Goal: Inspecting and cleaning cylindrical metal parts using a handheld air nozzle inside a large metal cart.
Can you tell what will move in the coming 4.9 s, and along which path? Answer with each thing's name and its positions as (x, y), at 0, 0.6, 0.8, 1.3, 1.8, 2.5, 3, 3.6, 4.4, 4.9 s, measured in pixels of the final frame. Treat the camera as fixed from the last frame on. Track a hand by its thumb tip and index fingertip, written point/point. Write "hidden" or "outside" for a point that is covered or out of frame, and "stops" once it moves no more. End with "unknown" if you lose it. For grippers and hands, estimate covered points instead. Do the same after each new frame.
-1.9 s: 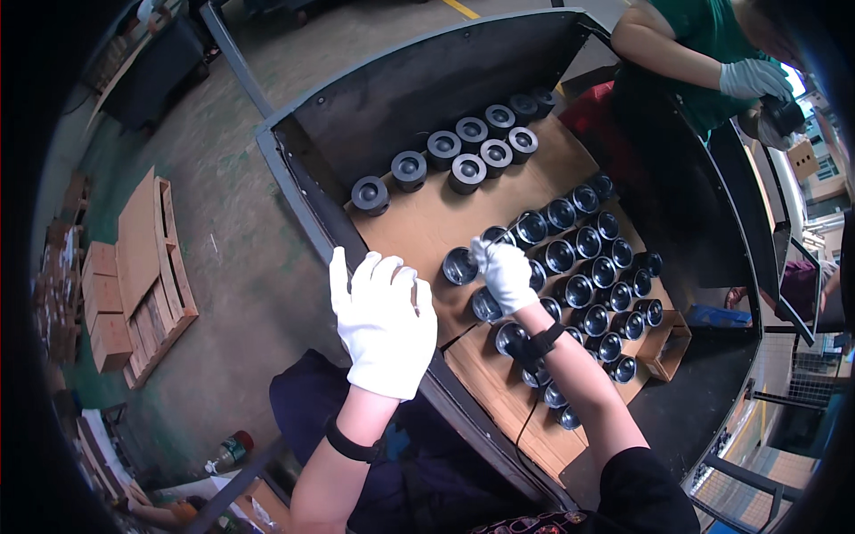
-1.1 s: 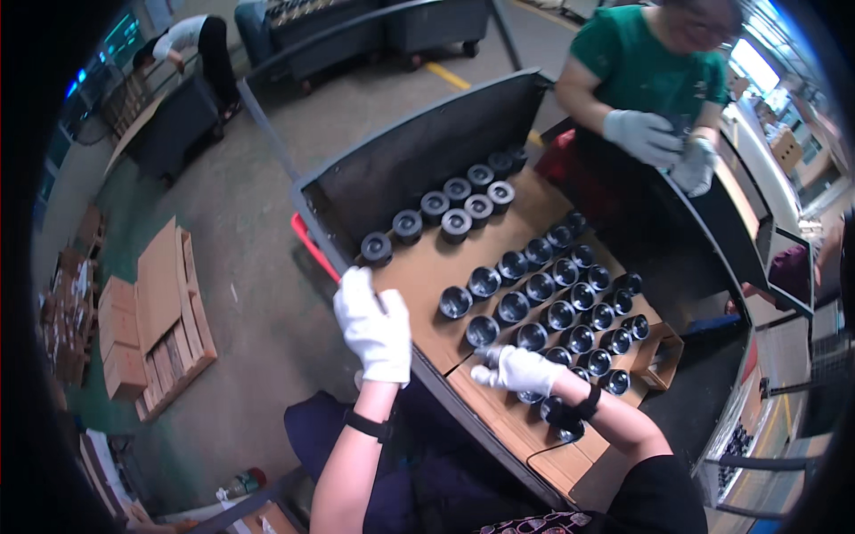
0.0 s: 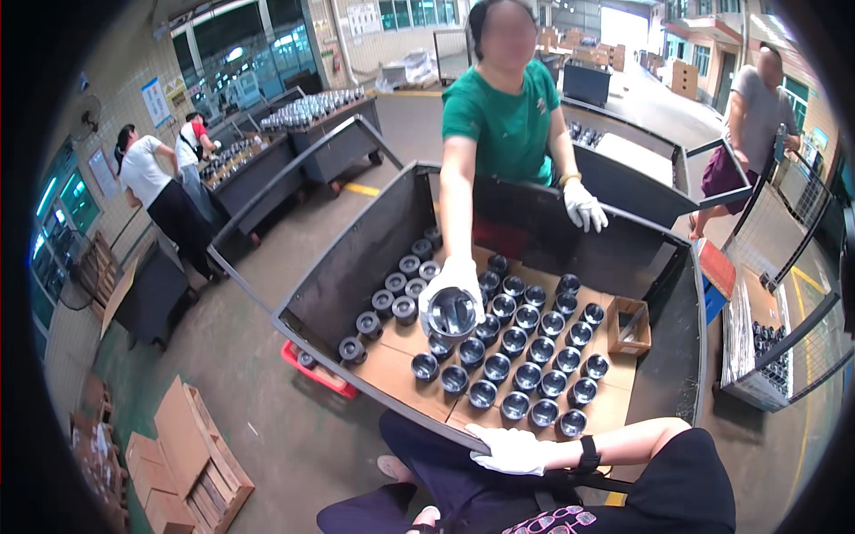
thin metal air nozzle: hidden hidden hidden (512, 287) (471, 283) (483, 259) hidden hidden hidden hidden
left hand: (446, 502)/(448, 500) (440, 504)/(440, 506) (431, 500)/(430, 502) (385, 464)/(382, 470) (484, 326)/(428, 300) (480, 306)/(438, 279) (405, 498)/(409, 500) (429, 485)/(431, 487) (303, 499)/(301, 496) (299, 465)/(300, 460)
right hand: (476, 458)/(472, 426) (479, 461)/(475, 432) (477, 462)/(471, 431) (503, 294)/(506, 277) (459, 286)/(462, 284) (471, 264)/(472, 262) (457, 458)/(463, 429) (498, 462)/(502, 439) (612, 408)/(626, 392) (778, 340)/(788, 325)

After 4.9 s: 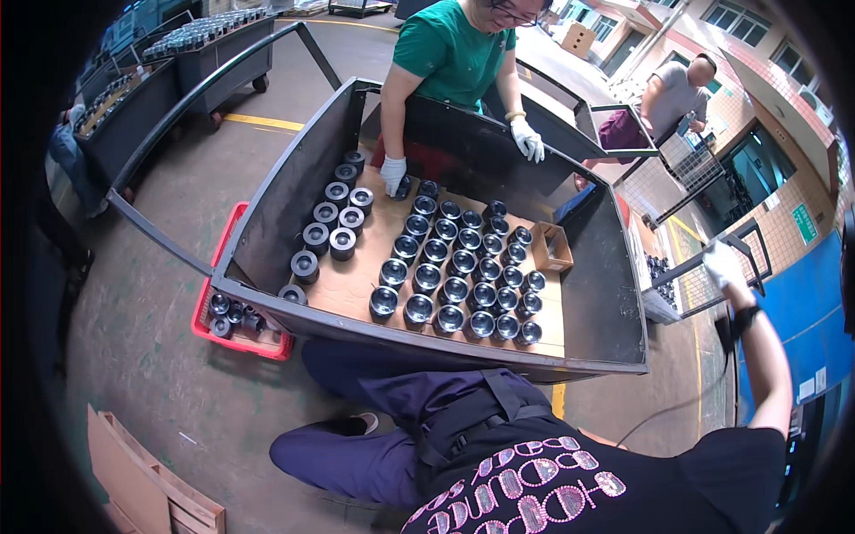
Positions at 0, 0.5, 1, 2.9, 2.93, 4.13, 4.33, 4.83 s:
thin metal air nozzle: hidden hidden hidden (423, 251) (421, 248) (425, 220) (426, 217) (441, 213)
left hand: (300, 471)/(294, 464) (301, 517)/(291, 509) (279, 326)/(258, 310) (320, 282)/(313, 278) stops
right hand: (704, 257)/(707, 249) (363, 154)/(343, 154) (379, 295)/(379, 295) (410, 264)/(408, 262) (409, 260)/(407, 258) (412, 227)/(417, 231) (415, 224)/(417, 227) (430, 217)/(434, 222)

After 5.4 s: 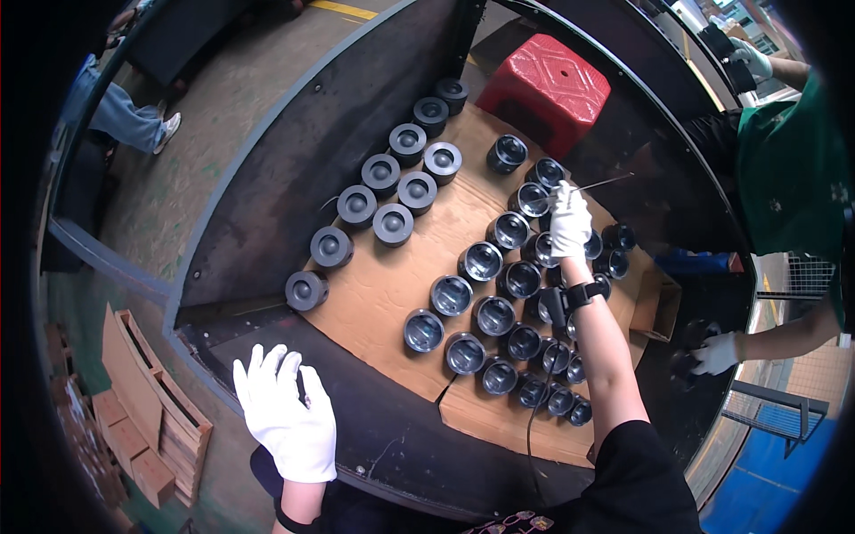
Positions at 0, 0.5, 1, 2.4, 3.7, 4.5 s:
thin metal air nozzle: (580, 188) (573, 183) (562, 167) (579, 125) (582, 141) (538, 116)
right hand: (557, 191)/(556, 190) (556, 185)/(556, 191) (550, 167)/(548, 172) (569, 138)/(568, 142) (561, 142)/(560, 145) (523, 120)/(525, 125)

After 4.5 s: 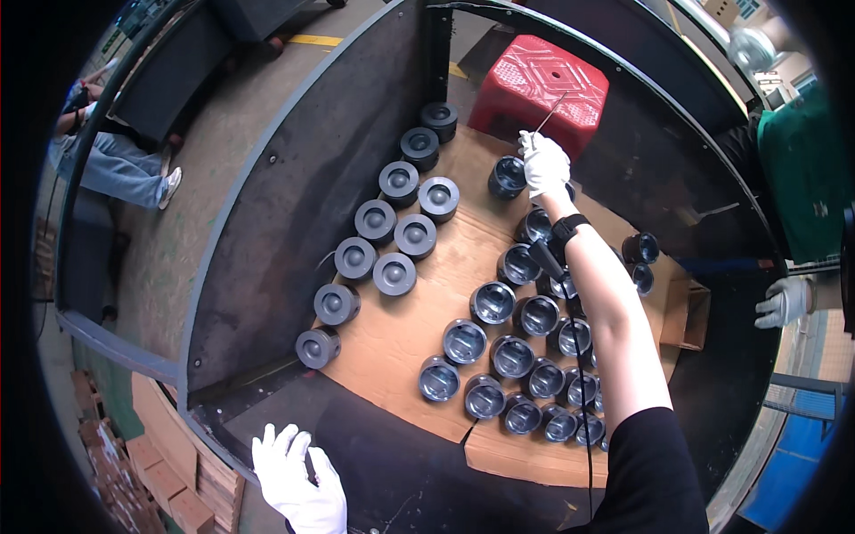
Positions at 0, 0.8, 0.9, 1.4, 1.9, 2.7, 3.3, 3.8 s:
thin metal air nozzle: (538, 129) (450, 338) (434, 371) (646, 460) hidden hidden hidden hidden
left hand: (311, 455)/(305, 442) (321, 445)/(312, 435) (315, 440)/(307, 432) (312, 400)/(303, 401) (291, 401)/(286, 404) (300, 408)/(297, 409) (322, 403)/(320, 396) (312, 391)/(307, 380)
right hand: (523, 137)/(526, 141) (474, 277)/(471, 272) (449, 371)/(441, 368) (621, 470)/(614, 463) (700, 343)/(694, 339) (670, 353)/(664, 351) (773, 388)/(767, 383) (714, 465)/(723, 452)

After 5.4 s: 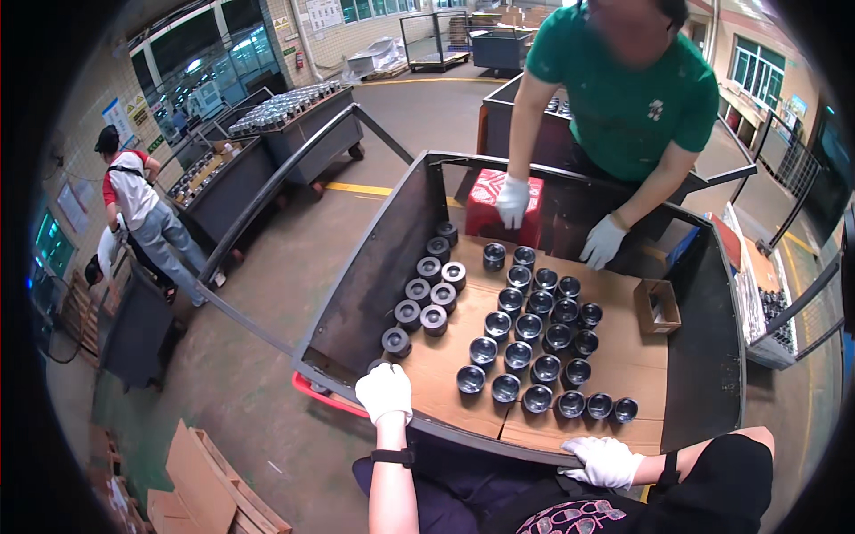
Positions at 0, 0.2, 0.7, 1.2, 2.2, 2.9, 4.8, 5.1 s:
left hand: (394, 367)/(393, 378) (394, 369)/(393, 381) (397, 366)/(395, 377) (394, 368)/(394, 378) (392, 373)/(392, 382) (391, 368)/(389, 378) (391, 372)/(383, 358) (386, 377)/(377, 365)
right hand: (567, 476)/(568, 445) (566, 478)/(567, 447) (567, 475)/(567, 449) (560, 475)/(561, 445) (561, 478)/(559, 451) (563, 475)/(562, 449) (445, 325)/(445, 325) (443, 333)/(442, 331)

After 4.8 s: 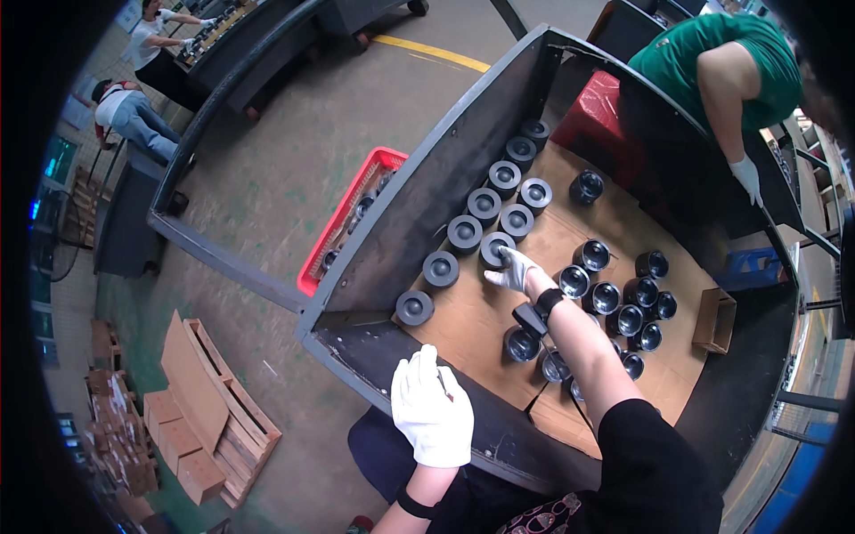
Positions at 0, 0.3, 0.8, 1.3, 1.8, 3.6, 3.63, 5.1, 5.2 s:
dark gray metal piston: (498, 251) (487, 262) (488, 414) (385, 519) (396, 512) (471, 533) (462, 509) (442, 349) (442, 349)
left hand: (436, 370)/(427, 350) (425, 374)/(416, 355) (439, 394)/(437, 370) (336, 488)/(353, 483) (328, 520)/(359, 493) outside outside (349, 452)/(330, 438) (355, 444)/(335, 427)
right hand: (489, 255)/(487, 252) (483, 262)/(481, 257) (525, 402)/(479, 359) (430, 524)/(419, 472) (430, 522)/(394, 502) (457, 528)/(416, 495) (458, 498)/(419, 466) (424, 310)/(417, 309) (428, 317)/(419, 313)

